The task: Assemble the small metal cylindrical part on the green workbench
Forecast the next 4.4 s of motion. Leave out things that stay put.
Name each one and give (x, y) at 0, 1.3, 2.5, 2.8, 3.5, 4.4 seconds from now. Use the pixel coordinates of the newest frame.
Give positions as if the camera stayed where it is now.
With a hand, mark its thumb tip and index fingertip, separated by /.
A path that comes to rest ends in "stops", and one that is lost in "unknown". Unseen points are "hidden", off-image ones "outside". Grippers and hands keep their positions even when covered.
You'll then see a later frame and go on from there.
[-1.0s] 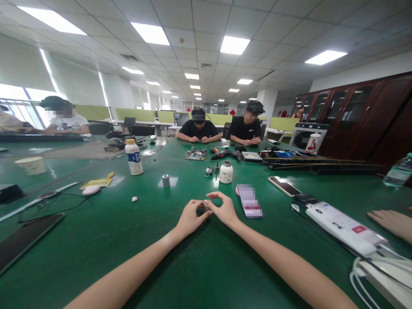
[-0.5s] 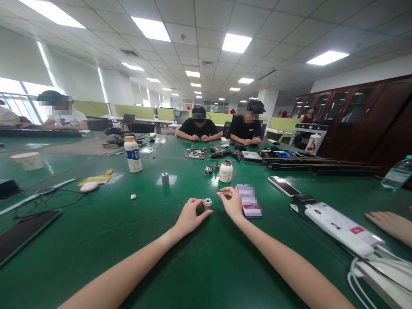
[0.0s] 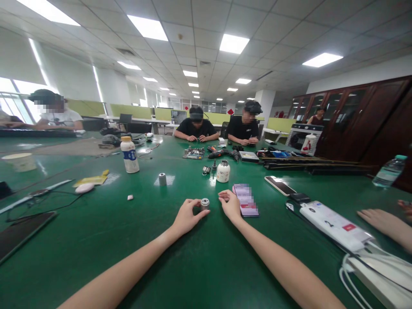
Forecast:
right hand: (219, 197)/(218, 195) (217, 192)/(217, 189) (201, 200)/(201, 197) (203, 197)/(204, 191) (220, 196)/(220, 194) (204, 201)/(201, 197)

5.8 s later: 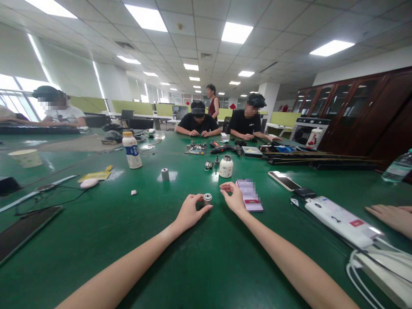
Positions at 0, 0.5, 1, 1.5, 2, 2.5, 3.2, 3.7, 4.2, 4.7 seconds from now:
right hand: (222, 190)/(220, 188) (208, 195)/(204, 193) (208, 192)/(208, 189) (226, 196)/(221, 194) (209, 195)/(206, 195) (207, 194)/(207, 192) (223, 193)/(220, 193) (209, 194)/(206, 193) (207, 189)/(210, 187) (220, 186)/(220, 187)

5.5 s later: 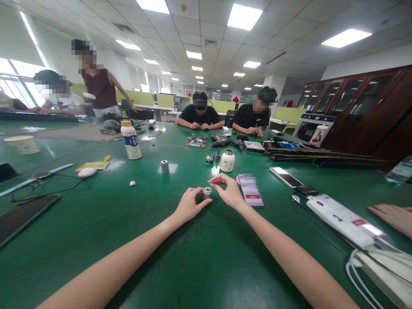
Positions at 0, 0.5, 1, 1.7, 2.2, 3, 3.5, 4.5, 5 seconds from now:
right hand: (212, 185)/(211, 183) (208, 189)/(206, 188) (207, 188)/(208, 185) (224, 187)/(221, 186) (208, 188)/(206, 188) (226, 185)/(222, 187) (221, 184)/(219, 182) (209, 184)/(210, 177) (222, 182)/(220, 179)

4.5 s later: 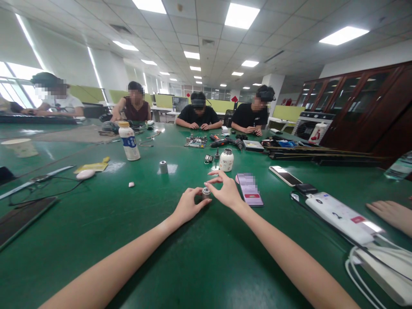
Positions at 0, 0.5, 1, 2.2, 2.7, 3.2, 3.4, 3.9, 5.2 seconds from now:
right hand: (208, 184)/(208, 177) (221, 181)/(219, 179) (221, 186)/(217, 186) (209, 184)/(208, 181) (222, 190)/(220, 188) (207, 186)/(205, 185) (206, 189)/(204, 187) (207, 188)/(206, 181) (207, 188)/(203, 186)

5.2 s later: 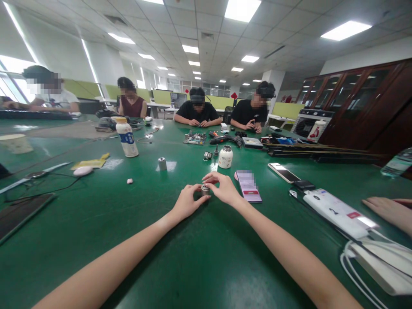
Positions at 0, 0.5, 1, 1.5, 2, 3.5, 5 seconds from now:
right hand: (206, 185)/(202, 182) (204, 184)/(205, 178) (221, 185)/(217, 184) (207, 183)/(205, 180) (206, 179)/(207, 174) (206, 184)/(205, 181) (211, 182)/(210, 179)

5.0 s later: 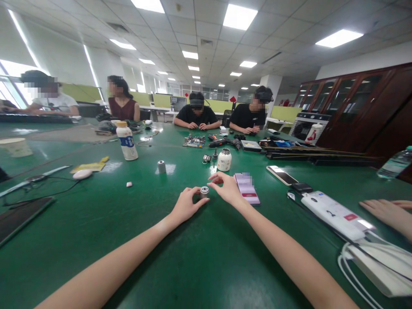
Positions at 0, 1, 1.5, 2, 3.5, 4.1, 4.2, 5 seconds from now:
right hand: (209, 185)/(209, 182) (206, 188)/(201, 187) (204, 189)/(200, 186) (203, 190)/(202, 186) (217, 191)/(213, 192) (206, 188)/(201, 189) (206, 189)/(201, 189) (203, 190)/(203, 186)

